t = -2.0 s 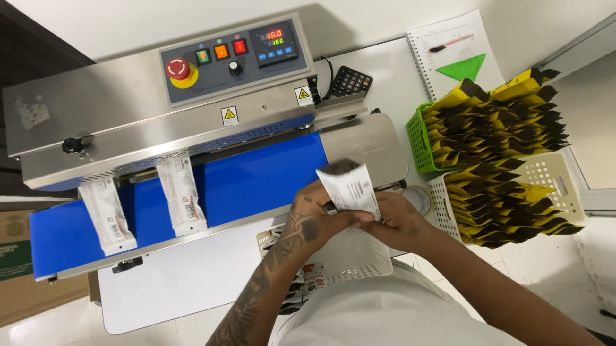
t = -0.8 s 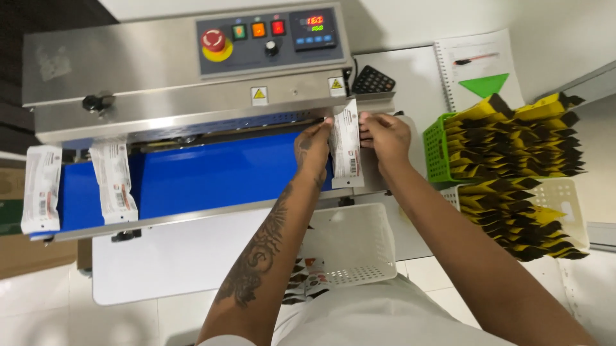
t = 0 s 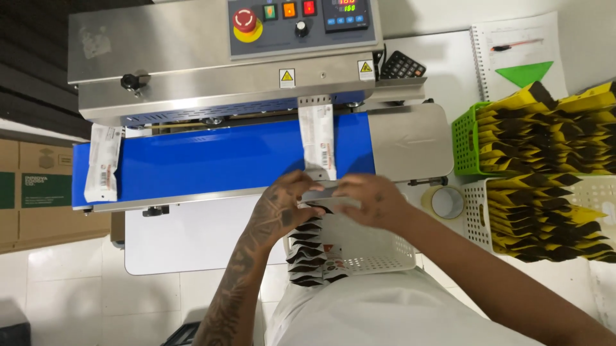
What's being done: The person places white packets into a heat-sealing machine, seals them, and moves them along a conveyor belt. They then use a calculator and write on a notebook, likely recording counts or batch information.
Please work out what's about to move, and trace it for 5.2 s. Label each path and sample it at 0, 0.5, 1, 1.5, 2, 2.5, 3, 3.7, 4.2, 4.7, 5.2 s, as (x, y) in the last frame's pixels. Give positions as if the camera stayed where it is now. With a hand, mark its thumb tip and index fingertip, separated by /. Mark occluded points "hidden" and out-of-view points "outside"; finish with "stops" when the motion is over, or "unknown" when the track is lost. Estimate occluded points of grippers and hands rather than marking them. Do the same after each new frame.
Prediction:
white packet: (322, 196) (331, 199) (348, 194) (410, 128) (395, 122) (350, 128) (261, 136) stops
white packet: hidden hidden hidden hidden hidden (326, 202) (374, 155) (362, 134) (183, 135) stops
white packet: hidden hidden hidden hidden hidden hidden hidden hidden (347, 186) (386, 131) (352, 133)
left hand: (322, 211)/(325, 188) (325, 212)/(326, 196) (324, 195)/(327, 194) (387, 132)/(379, 133) (374, 104)/(372, 110) (336, 108)/(334, 112) (378, 159)/(371, 165) (345, 109)/(347, 121) (352, 205)/(348, 176) (372, 113)/(373, 115) (333, 112)/(331, 116)
right hand: (334, 207)/(334, 193) (340, 199)/(343, 203) (344, 216)/(339, 193) (389, 151)/(393, 146) (394, 102)/(392, 106) (352, 186)/(355, 179) (390, 150)/(390, 148) (384, 117)/(387, 121) (353, 189)/(350, 191) (393, 101)/(395, 106) (344, 200)/(342, 193)

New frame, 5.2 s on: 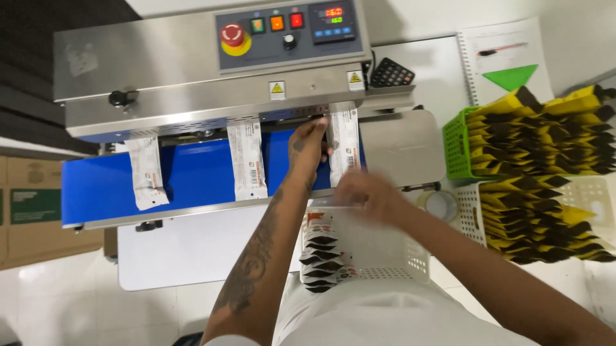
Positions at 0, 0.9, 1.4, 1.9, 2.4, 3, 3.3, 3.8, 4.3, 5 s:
white packet: (344, 144) (122, 179) (122, 179) (122, 179) (122, 179) (122, 179) (122, 179) (122, 179) hidden hidden
white packet: (320, 226) (381, 143) (348, 144) (223, 165) stops
white packet: hidden hidden (318, 232) (332, 214) (383, 145) (339, 150) (178, 176) stops
white packet: hidden hidden hidden hidden hidden (316, 240) (327, 228) (382, 148) (351, 146) (262, 158)
white packet: hidden hidden hidden hidden hidden hidden hidden hidden (319, 246) (335, 228)
left hand: (325, 122)/(323, 125) (373, 123)/(373, 126) (334, 120)/(337, 128) (334, 229)/(335, 202) (375, 123)/(375, 122) (320, 131)/(317, 128) (333, 238)/(335, 203) (375, 126)/(374, 126) (342, 117)/(339, 120) (334, 245)/(337, 223)
right hand: (339, 210)/(336, 203) (391, 113)/(391, 118) (352, 180)/(352, 172) (352, 206)/(351, 208) (389, 114)/(393, 118) (331, 246)/(330, 233) (340, 225)/(339, 223) (390, 117)/(390, 120) (382, 120)/(383, 122) (340, 221)/(339, 218)

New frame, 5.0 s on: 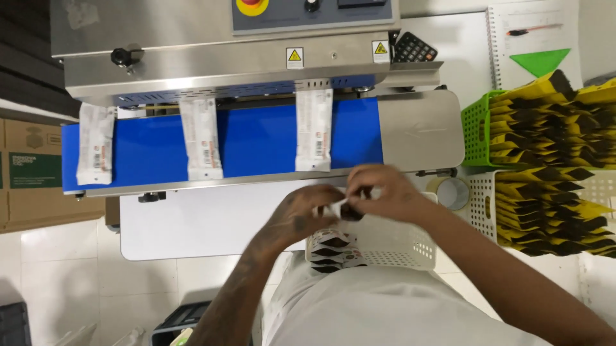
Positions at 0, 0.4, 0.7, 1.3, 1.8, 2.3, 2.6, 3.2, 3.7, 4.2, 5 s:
white packet: (345, 208) (397, 133) (389, 117) (266, 130) stops
white packet: hidden hidden (329, 231) (325, 233) (353, 207) (397, 122) (375, 121) (146, 142) stops
white packet: hidden hidden hidden hidden hidden (325, 238) (325, 238) (327, 241) (385, 160) (389, 116) (171, 138)
left hand: (342, 225)/(345, 203) (394, 116)/(391, 116) (376, 90)/(377, 96) (321, 131)/(318, 128) (350, 217)/(342, 205) (385, 96)/(381, 98) (359, 90)/(354, 96) (307, 187)/(309, 185) (383, 153)/(368, 174) (377, 88)/(374, 94) (306, 191)/(308, 194)
right hand: (349, 202)/(348, 198) (415, 102)/(415, 106) (396, 79)/(403, 88) (328, 227)/(332, 219) (360, 206)/(359, 205) (404, 87)/(406, 90) (394, 90)/(396, 90) (319, 241)/(324, 235) (388, 147)/(390, 149) (399, 85)/(400, 91) (325, 258)/(326, 248)

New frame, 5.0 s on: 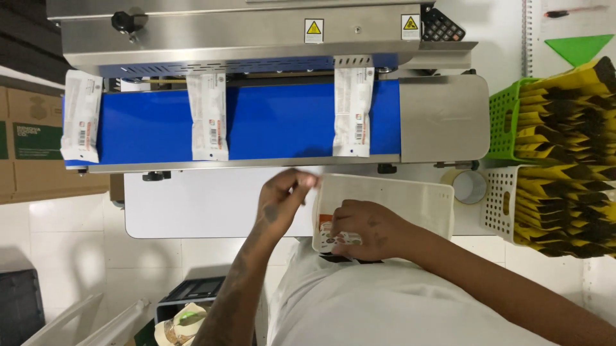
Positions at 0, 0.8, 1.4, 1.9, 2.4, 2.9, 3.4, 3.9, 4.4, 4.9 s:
white packet: (335, 236) (425, 113) (386, 109) (176, 98) stops
white packet: (363, 244) (363, 244) (363, 244) (367, 222) (422, 113) (391, 106) (356, 112) stops
white packet: hidden (335, 243) (335, 243) (335, 243) (335, 243) (335, 243) (330, 237) (415, 122) (407, 102) (343, 85)
white perforated plastic basket: (383, 215) (383, 215) (383, 215) (383, 215) (383, 215) (383, 215) (383, 215) (383, 215) (383, 215) (370, 216)
left hand: (317, 178)/(319, 181) (421, 83)/(416, 87) (364, 73)/(371, 84) (372, 243)/(381, 210) (417, 92)/(413, 97) (379, 74)/(379, 85) (327, 205)/(333, 188) (412, 115)/(408, 116) (391, 72)/(384, 80) (326, 130)/(330, 126)
right hand: (333, 247)/(334, 237) (434, 79)/(436, 85) (386, 156)/(393, 152) (384, 222)/(384, 218) (439, 87)/(437, 96) (419, 72)/(423, 76) (340, 236)/(342, 236) (415, 105)/(419, 112) (413, 64)/(416, 71) (428, 187)/(449, 183)

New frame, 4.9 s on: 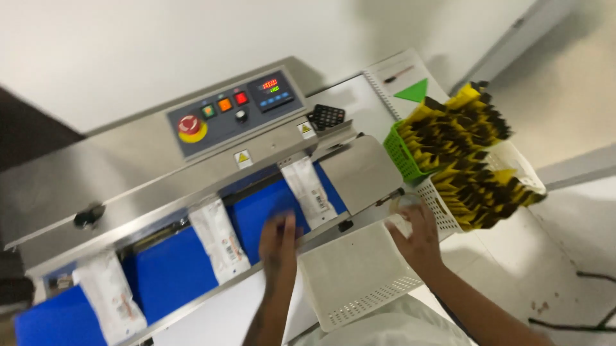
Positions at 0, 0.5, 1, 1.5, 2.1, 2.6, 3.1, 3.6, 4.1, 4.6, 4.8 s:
white perforated plastic basket: (361, 271) (449, 270) (465, 51) (419, 74) (428, 87) stops
black calculator: (327, 117) (327, 117) (327, 117) (327, 117) (330, 134) (456, 87) (359, 255) (367, 257) stops
left hand: (291, 219)/(291, 215) (370, 272)/(370, 269) (387, 96)/(381, 96) (371, 95)/(369, 105) (343, 140)/(307, 123) (442, 125)/(428, 65) (360, 265)/(382, 257) (323, 293)/(311, 268) stops
right hand: (388, 223)/(400, 213) (529, 272)/(541, 260) (600, 179)/(589, 175) (609, 180)/(591, 189) (572, 215)/(559, 230) (565, 187)/(551, 189) (385, 251)/(379, 247) (391, 302)/(371, 283) (395, 291)/(380, 275) (399, 285)/(389, 269) (396, 287)/(380, 270)

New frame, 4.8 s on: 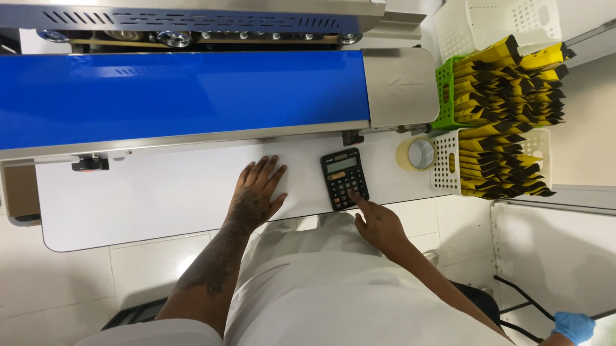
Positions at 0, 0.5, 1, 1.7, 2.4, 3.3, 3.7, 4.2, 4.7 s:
right hand: (359, 215)/(352, 194) (367, 210)/(364, 191) (357, 218)/(349, 198) (353, 213)/(371, 180) (345, 232)/(369, 177) (357, 229)/(369, 177) (344, 239)/(346, 200) (346, 233)/(353, 198) (357, 227)/(369, 206)

